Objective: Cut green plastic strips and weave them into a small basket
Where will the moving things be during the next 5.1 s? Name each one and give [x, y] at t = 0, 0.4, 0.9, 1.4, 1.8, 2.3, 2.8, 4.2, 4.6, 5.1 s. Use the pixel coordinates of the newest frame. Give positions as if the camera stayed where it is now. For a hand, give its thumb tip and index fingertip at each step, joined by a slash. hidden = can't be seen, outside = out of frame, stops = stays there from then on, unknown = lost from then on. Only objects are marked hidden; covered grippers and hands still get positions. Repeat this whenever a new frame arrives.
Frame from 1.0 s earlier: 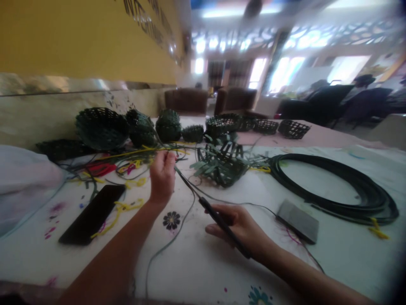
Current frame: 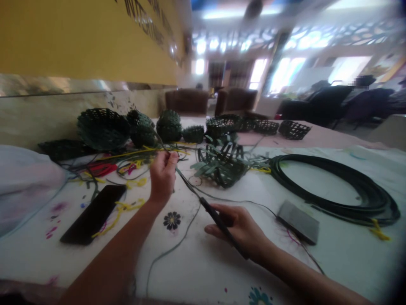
left hand: [176, 151]/[175, 162] [182, 154]/[181, 166] [177, 152]/[175, 163] [178, 155]/[176, 165] [179, 157]/[180, 166] [178, 157]/[180, 165] [182, 157]/[182, 166] [186, 158]/[183, 167] [185, 158]/[181, 168] [183, 156]/[179, 166]
right hand: [204, 228]/[206, 222] [204, 228]/[205, 220] [204, 229]/[208, 224] [204, 224]/[207, 221] [205, 226]/[204, 220] [206, 226]/[216, 227] [207, 225]/[210, 221] [207, 226]/[206, 219] [205, 225]/[206, 217] [211, 222]/[209, 218]

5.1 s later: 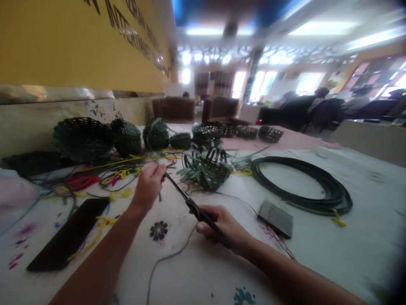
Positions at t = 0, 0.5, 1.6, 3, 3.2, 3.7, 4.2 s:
right hand: [194, 228]/[194, 224] [191, 232]/[189, 220] [196, 226]/[201, 228] [193, 231]/[191, 224] [195, 228]/[190, 221] [195, 229]/[197, 226] [202, 223]/[197, 224]

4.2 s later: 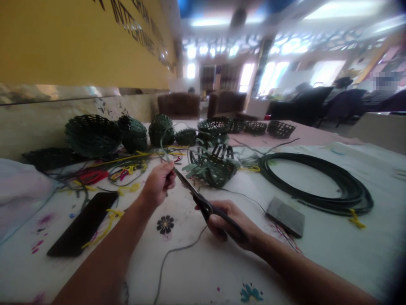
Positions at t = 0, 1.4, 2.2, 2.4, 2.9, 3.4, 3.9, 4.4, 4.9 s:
right hand: [209, 218]/[203, 219] [204, 226]/[203, 219] [209, 224]/[195, 215] [210, 225]/[195, 214] [201, 220]/[199, 213] [203, 219]/[197, 210] [206, 218]/[199, 212] [202, 220]/[199, 212] [197, 227]/[201, 224]

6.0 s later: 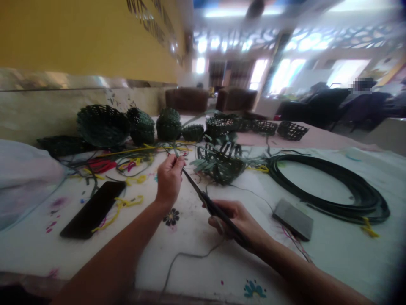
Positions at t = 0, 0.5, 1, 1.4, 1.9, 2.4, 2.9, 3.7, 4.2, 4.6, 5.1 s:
left hand: [184, 155]/[183, 166] [181, 154]/[181, 164] [178, 154]/[177, 162] [178, 153]/[177, 161] [179, 156]/[180, 163] [179, 156]/[180, 163] [176, 154]/[179, 161] [179, 156]/[181, 162] [185, 157]/[186, 164] [185, 158]/[187, 164] [178, 152]/[179, 162]
right hand: [205, 219]/[206, 216] [203, 225]/[215, 225] [203, 225]/[207, 221] [203, 229]/[213, 227] [201, 228]/[205, 220] [202, 224]/[205, 220] [205, 220]/[209, 223] [208, 223]/[211, 217] [207, 218]/[204, 211] [206, 218]/[207, 218] [204, 226]/[202, 221]

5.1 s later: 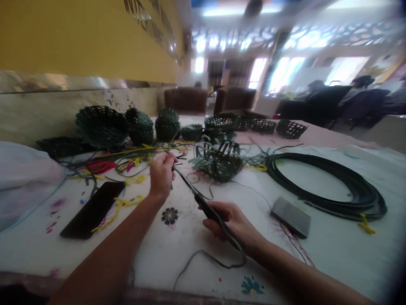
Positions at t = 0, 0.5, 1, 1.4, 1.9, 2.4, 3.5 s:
left hand: [176, 152]/[177, 162] [176, 151]/[178, 162] [173, 150]/[176, 161] [178, 153]/[181, 165] [175, 154]/[181, 163] [179, 159]/[187, 165] [179, 157]/[182, 159]
right hand: [202, 224]/[200, 220] [204, 222]/[200, 217] [203, 222]/[203, 222] [201, 224]/[206, 224] [201, 224]/[205, 225] [202, 221]/[209, 225] [203, 219]/[203, 219]

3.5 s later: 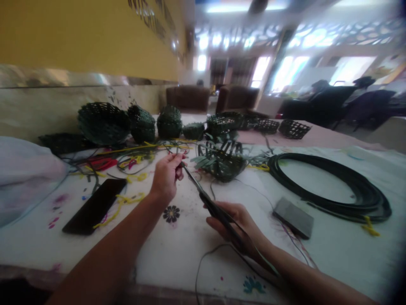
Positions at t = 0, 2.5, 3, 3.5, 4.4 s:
black-handled scissors: [212, 208] hidden hidden [202, 180] [221, 196]
long green plastic strip: [181, 164] [195, 176] [187, 174] [174, 163] [167, 155]
left hand: [182, 154]/[185, 157] [198, 170]/[202, 179] [190, 166]/[193, 174] [173, 155]/[178, 162] [167, 147]/[169, 158]

